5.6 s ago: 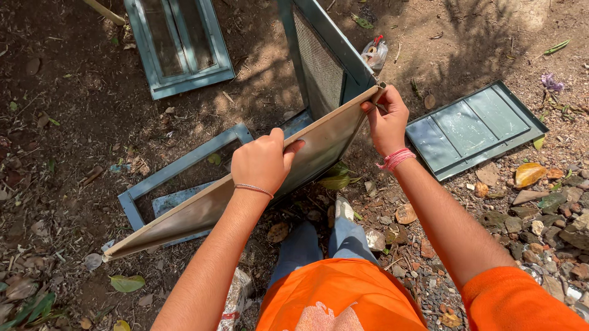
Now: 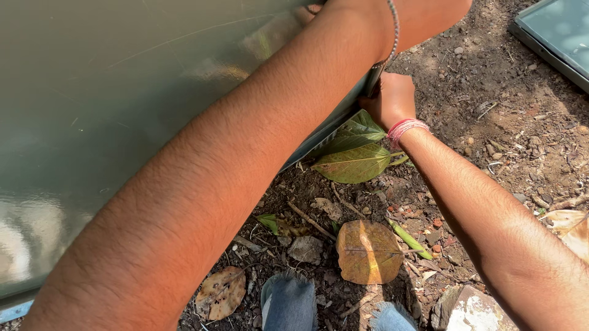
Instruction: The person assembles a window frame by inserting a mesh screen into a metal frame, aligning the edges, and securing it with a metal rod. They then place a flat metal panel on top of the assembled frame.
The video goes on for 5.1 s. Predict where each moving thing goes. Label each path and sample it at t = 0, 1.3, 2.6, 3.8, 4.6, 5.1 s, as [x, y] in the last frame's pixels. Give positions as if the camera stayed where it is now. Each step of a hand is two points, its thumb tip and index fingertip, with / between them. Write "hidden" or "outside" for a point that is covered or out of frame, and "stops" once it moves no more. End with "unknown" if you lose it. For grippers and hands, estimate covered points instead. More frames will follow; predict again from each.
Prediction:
large solid grey-green metal panel: [120, 83] [157, 109] [142, 127] [154, 112] [162, 111] [156, 106]
left hand: [409, 22]/[410, 14] [308, 154]/[302, 146] [277, 206]/[273, 176] [304, 170]/[291, 152] outside outside

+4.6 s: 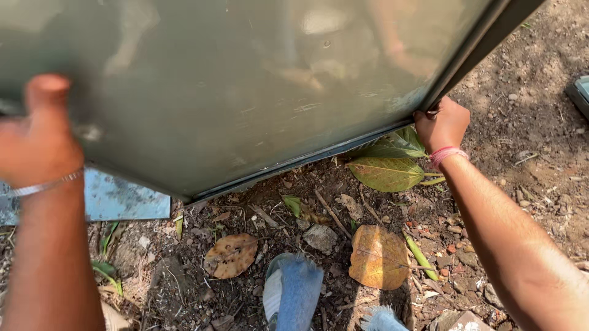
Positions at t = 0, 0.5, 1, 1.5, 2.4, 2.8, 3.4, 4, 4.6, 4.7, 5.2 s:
large solid grey-green metal panel: [248, 74] [239, 69] [240, 72] [237, 70] [217, 27] outside outside outside outside outside outside
left hand: [90, 120]/[75, 117] [4, 61]/[36, 60] outside/[23, 94] outside outside outside outside outside outside outside outside
right hand: [417, 116]/[424, 109] [416, 116]/[426, 110] [416, 115]/[423, 110] [432, 89]/[441, 83] [511, 2]/[523, 1] [503, 2]/outside [496, 6]/outside outside outside outside outside

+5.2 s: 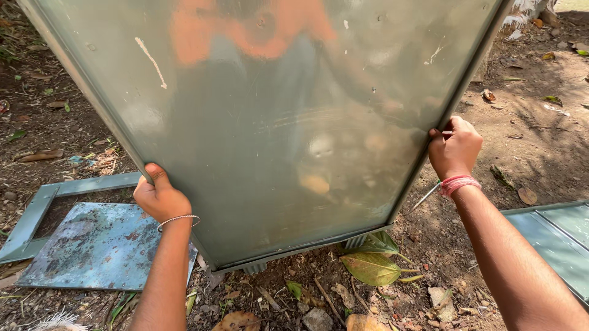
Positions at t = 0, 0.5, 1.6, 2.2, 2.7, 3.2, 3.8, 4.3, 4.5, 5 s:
large solid grey-green metal panel: [285, 110] [282, 115] [283, 124] [284, 120] [290, 129] [291, 113] [272, 6] outside outside outside
left hand: [151, 164]/[171, 175] [168, 153]/[126, 155] [156, 156]/[101, 154] [169, 96]/[70, 92] [130, 94]/[113, 105] [137, 95]/[122, 108] [137, 126]/[129, 134] outside outside outside
right hand: [435, 130]/[442, 126] [437, 130]/[445, 129] [440, 133]/[446, 131] [437, 131]/[444, 127] [455, 94]/[459, 91] [471, 39]/[474, 32] outside outside outside outside

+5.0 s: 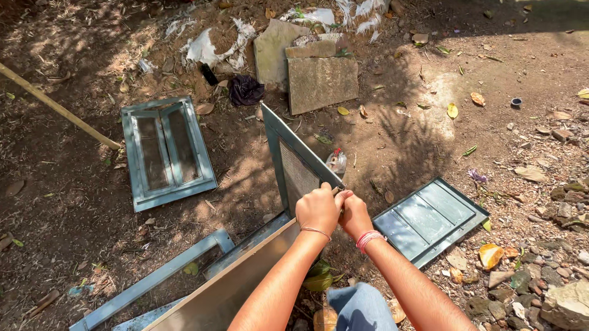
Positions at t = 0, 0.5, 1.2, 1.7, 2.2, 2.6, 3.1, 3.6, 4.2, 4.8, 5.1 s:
large solid grey-green metal panel: [239, 285] [253, 277] [256, 272] [251, 270] [263, 247] [277, 217] [261, 220] [268, 224] [259, 249] [253, 223] [251, 227]
teal metal panel with mesh screen: [299, 170] [302, 156] [301, 151] [301, 154] [293, 138] [303, 138] [308, 144] [298, 151] [294, 161] [291, 170] [290, 165]
left hand: [352, 192]/[328, 198] [350, 192]/[337, 198] [341, 179]/[326, 180] [340, 182]/[326, 177] [339, 176]/[320, 170] [309, 171]/[284, 213] [306, 205]/[306, 216] [316, 219]/[320, 229] [332, 230]/[337, 238] [330, 221]/[342, 219] [325, 219]/[343, 212]
right hand: [337, 209]/[340, 204] [343, 213]/[339, 196] [349, 204]/[347, 193] [336, 173]/[336, 162] [322, 165]/[296, 166] [312, 168]/[303, 161] [308, 165]/[303, 166] [306, 172]/[300, 180] [313, 167]/[310, 178] [225, 204]/[208, 237] [200, 241]/[177, 278]

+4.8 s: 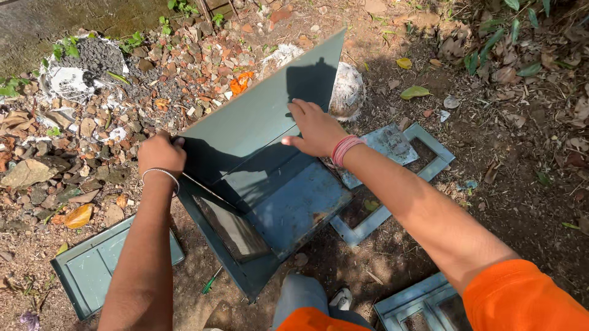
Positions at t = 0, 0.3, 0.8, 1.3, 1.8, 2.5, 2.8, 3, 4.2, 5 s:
large solid grey-green metal panel: [258, 133] [259, 130] [259, 127] [267, 124] [266, 122] [260, 120] [257, 124] stops
teal metal panel with mesh screen: [230, 230] [228, 231] [231, 224] [242, 220] [241, 222] [238, 220] [238, 222] stops
left hand: [181, 138]/[170, 144] [185, 137]/[168, 151] [183, 140]/[164, 154] [156, 129]/[151, 152] [163, 130]/[158, 144] [111, 132]/[148, 141] [116, 136]/[154, 137] [116, 137]/[148, 137] [135, 156]/[153, 149] [142, 159]/[154, 159]
right hand: [284, 141]/[291, 104] [305, 113]/[300, 58] [290, 113]/[272, 67] [300, 114]/[276, 69] [304, 106]/[274, 66] [303, 109]/[275, 65] [302, 109]/[274, 63] [302, 110]/[273, 63] [303, 116]/[277, 65] [303, 118]/[278, 65]

